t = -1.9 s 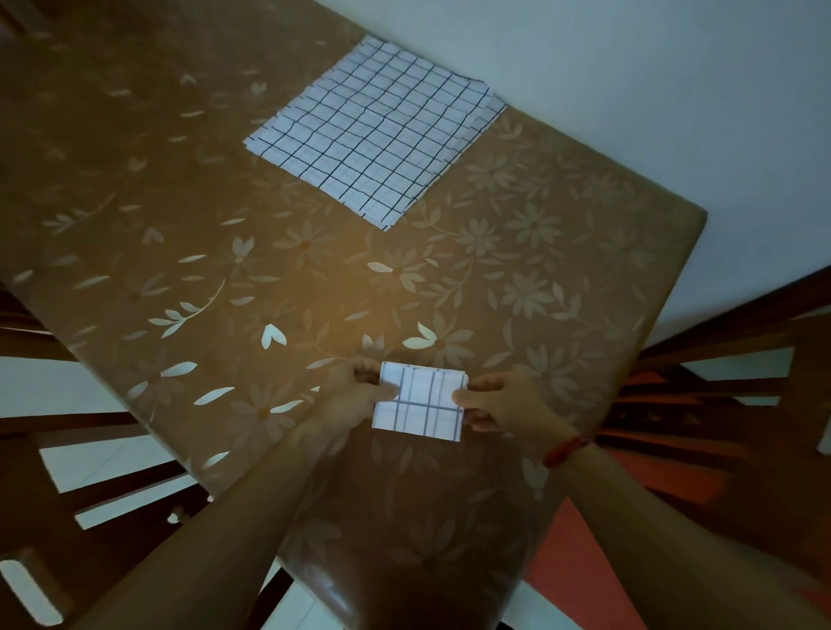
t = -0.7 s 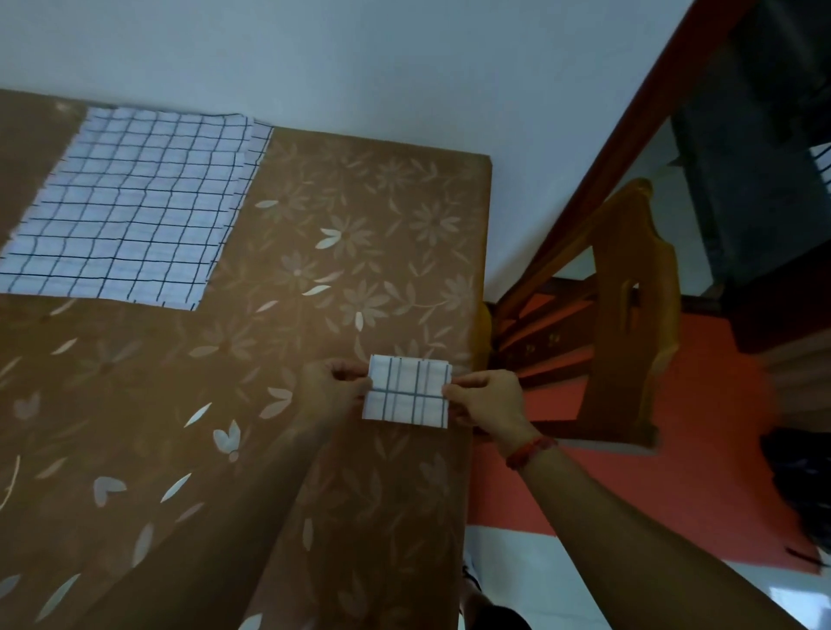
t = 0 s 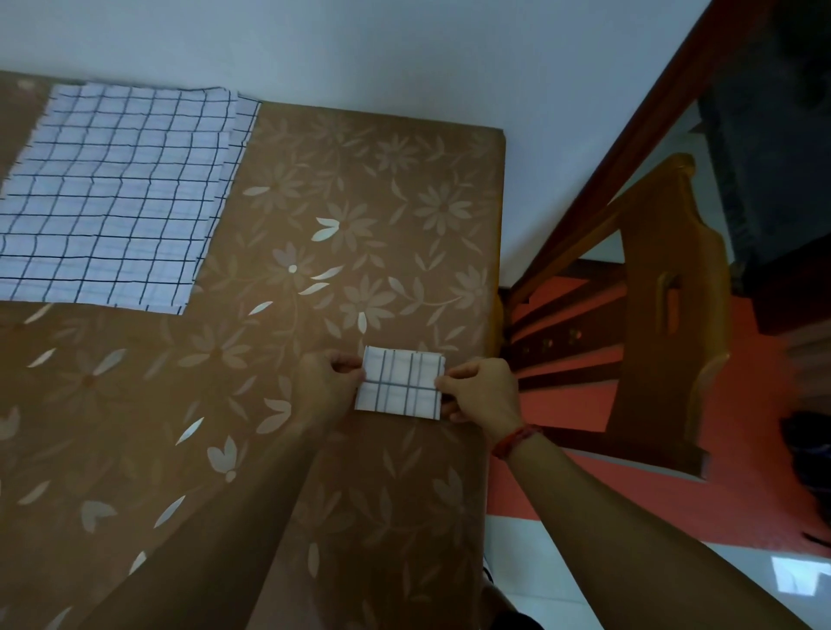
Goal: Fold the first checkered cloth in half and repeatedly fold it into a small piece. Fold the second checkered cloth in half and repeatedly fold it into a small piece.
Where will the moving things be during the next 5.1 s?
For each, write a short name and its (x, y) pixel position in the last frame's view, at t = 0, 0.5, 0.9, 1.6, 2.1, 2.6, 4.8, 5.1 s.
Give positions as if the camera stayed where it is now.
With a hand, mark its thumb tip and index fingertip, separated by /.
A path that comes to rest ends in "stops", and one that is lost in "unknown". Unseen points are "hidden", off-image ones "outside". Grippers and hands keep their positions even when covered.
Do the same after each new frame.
left hand: (362, 370)/(361, 361) (354, 375)/(356, 352) (365, 392)/(369, 356) (351, 395)/(365, 356) (353, 395)/(367, 354) (326, 365)/(340, 354) unknown
right hand: (437, 382)/(441, 383) (429, 361)/(428, 359) (376, 383)/(376, 349) (423, 392)/(424, 356) (436, 395)/(435, 360) (447, 361)/(430, 375) unknown

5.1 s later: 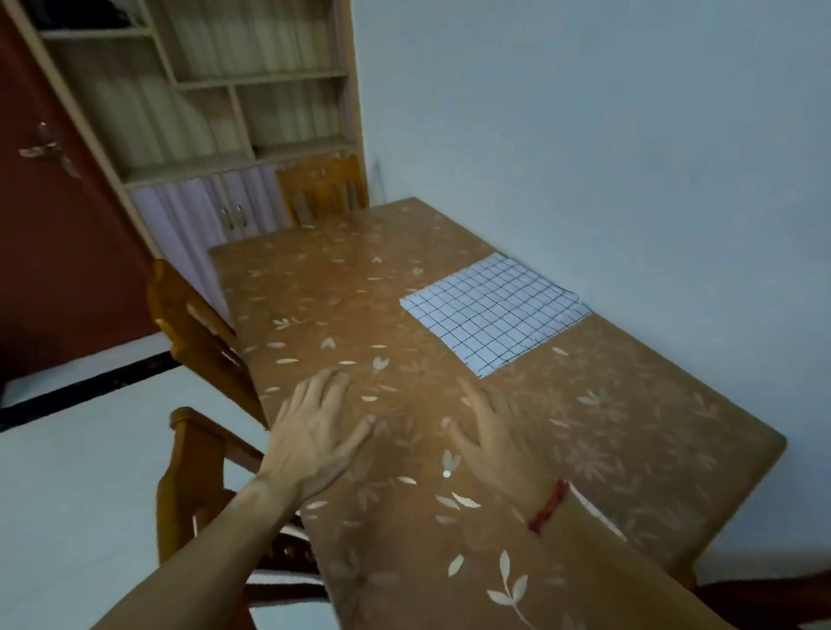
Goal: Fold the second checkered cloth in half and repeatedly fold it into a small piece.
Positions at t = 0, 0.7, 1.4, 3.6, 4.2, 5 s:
white checkered cloth: (495, 309) (495, 309) (495, 309) (495, 309) (495, 309) (462, 317)
left hand: (372, 411)/(350, 381) (64, 509)/(29, 489) outside (338, 276)/(356, 266) (402, 312)/(418, 300) (381, 295)/(386, 295)
right hand: (448, 415)/(458, 372) (160, 477)/(166, 424) (8, 415)/(34, 376) (360, 289)/(384, 291) (419, 326)/(446, 329) (398, 336)/(423, 332)

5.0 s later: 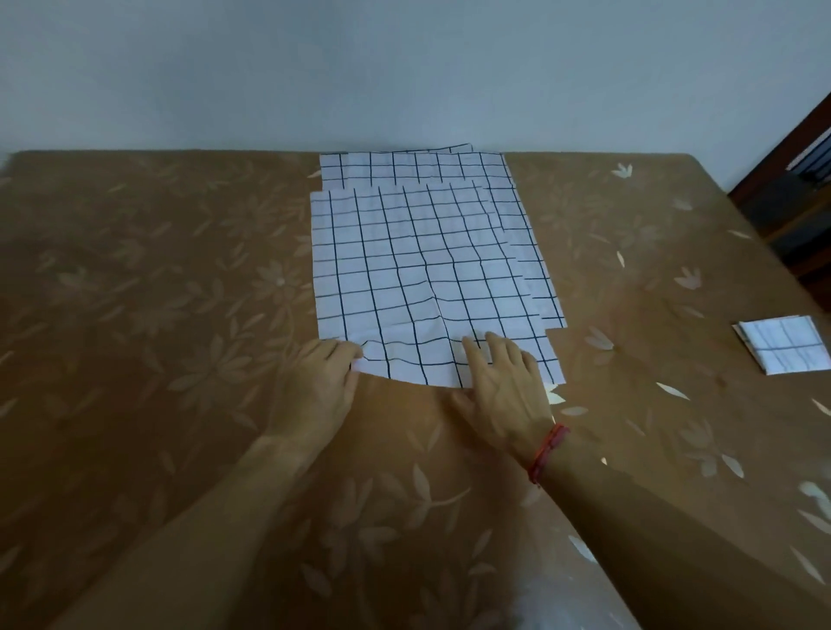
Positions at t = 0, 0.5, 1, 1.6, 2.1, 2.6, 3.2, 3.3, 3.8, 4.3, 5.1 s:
white checkered cloth: (426, 275) (406, 350) (379, 509) (382, 509) (388, 451) (389, 447) (376, 453) stops
left hand: (346, 367)/(358, 358) (282, 486)/(285, 485) outside (178, 596)/(180, 604) (238, 409)/(238, 427) (267, 436)/(266, 404) outside/(368, 577) outside/(371, 571) (360, 626)/(363, 556) (319, 623)/(312, 556) outside/(236, 549)
right hand: (455, 389)/(469, 344) (542, 474)/(538, 468) outside (536, 543)/(551, 540) (492, 404)/(502, 393) (493, 394)/(508, 374) outside/(390, 573) outside/(395, 569) outside/(375, 566) outside/(378, 564) (488, 606)/(515, 533)

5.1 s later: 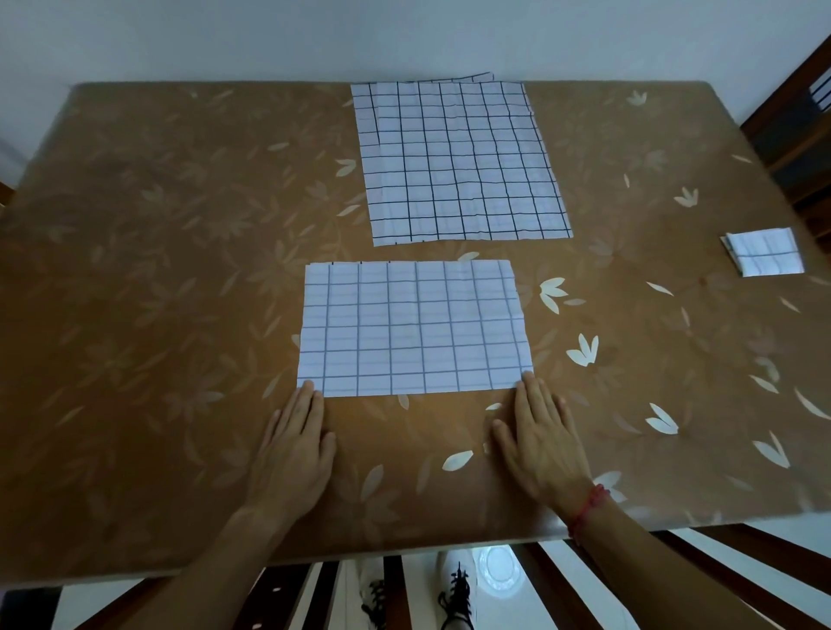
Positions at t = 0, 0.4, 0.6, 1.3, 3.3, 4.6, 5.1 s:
white checkered cloth: (413, 326) (413, 327) (412, 327) (417, 325) (442, 431) (437, 364) (438, 364)
left hand: (330, 428)/(316, 385) (408, 371)/(398, 335) (429, 368)/(418, 330) (430, 371)/(419, 330) (373, 474)/(383, 438) (362, 401)/(357, 385) (363, 408)/(369, 376)
right hand: (502, 417)/(523, 381) (505, 395)/(520, 365) (517, 345)/(524, 323) (501, 294)/(506, 309) (523, 444)/(507, 439) (504, 384)/(516, 384) (371, 460)/(381, 414)

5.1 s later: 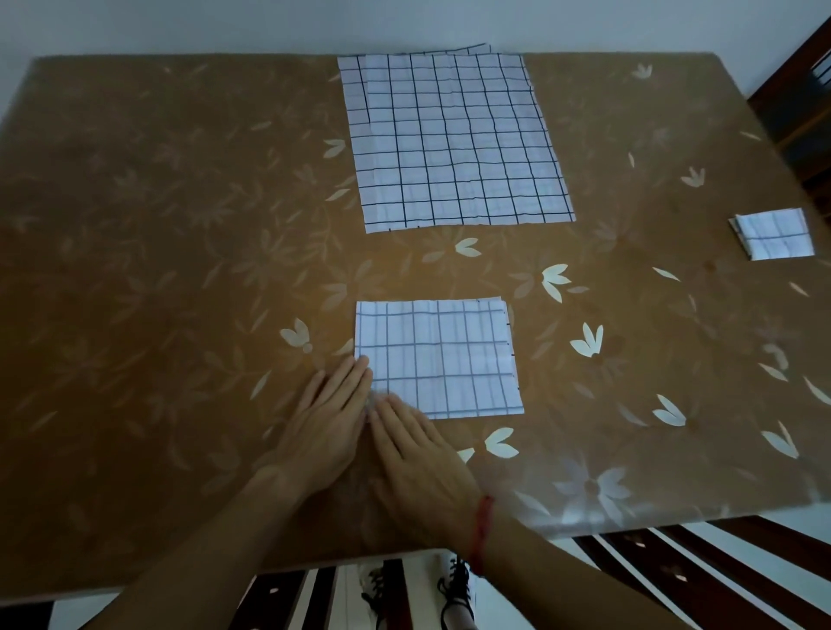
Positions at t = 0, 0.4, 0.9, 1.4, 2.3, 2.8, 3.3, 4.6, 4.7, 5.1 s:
white checkered cloth: (436, 359) (436, 359) (433, 359) (436, 360) (437, 359) (464, 344) (449, 359) (429, 383) stops
left hand: (358, 407)/(364, 372) (357, 406)/(357, 368) (353, 404)/(357, 364) (353, 401)/(361, 357) (354, 404)/(362, 359) (387, 402)/(389, 358) (398, 413)/(405, 389) (368, 415)/(366, 414) (367, 415)/(365, 408) (365, 402)/(360, 359)
right hand: (367, 463)/(378, 413) (387, 471)/(411, 414) (474, 463)/(505, 414) (492, 386)/(505, 361) (485, 336)/(497, 344) (513, 354)/(520, 359) (482, 453)/(472, 410) (480, 395)/(486, 376) (478, 390)/(486, 371) (463, 377)/(478, 342)

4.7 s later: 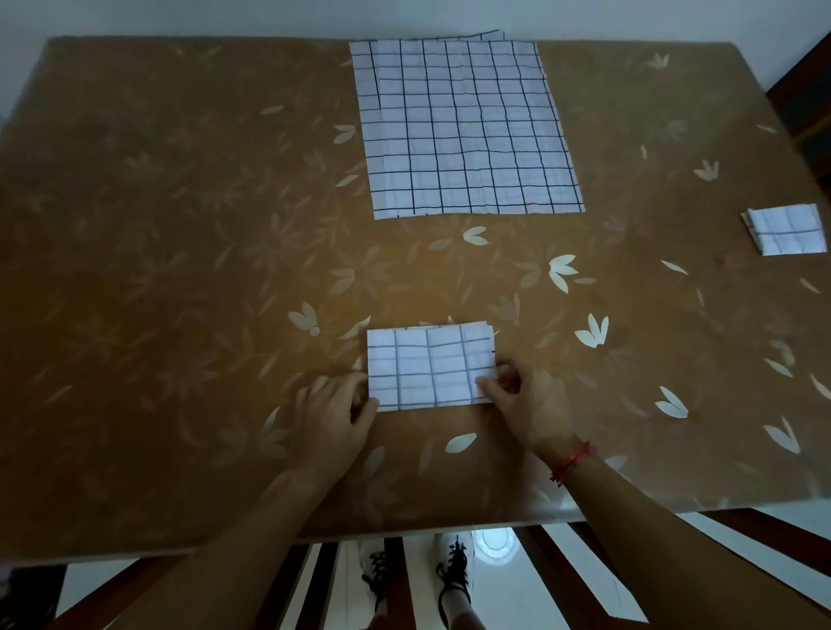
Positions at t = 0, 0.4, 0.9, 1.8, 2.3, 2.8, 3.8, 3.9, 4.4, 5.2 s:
white checkered cloth: (432, 368) (430, 365) (431, 364) (428, 364) (430, 365) (430, 365) (442, 390) (443, 399) (441, 400) (437, 371)
left hand: (372, 397)/(369, 391) (370, 385)/(366, 342) (371, 383)/(366, 338) (376, 387)/(369, 336) (376, 384)/(369, 333) (378, 386)/(371, 330) (406, 433)/(410, 409) (405, 436)/(408, 412) (401, 423)/(405, 406) (395, 384)/(386, 357)
right hand: (482, 376)/(490, 358) (467, 363)/(483, 329) (381, 379)/(389, 337) (463, 380)/(468, 320) (488, 354)/(487, 325) (450, 330)/(458, 341) (470, 419)/(488, 423) (494, 437)/(502, 421) (499, 450)/(517, 451) (464, 382)/(476, 343)

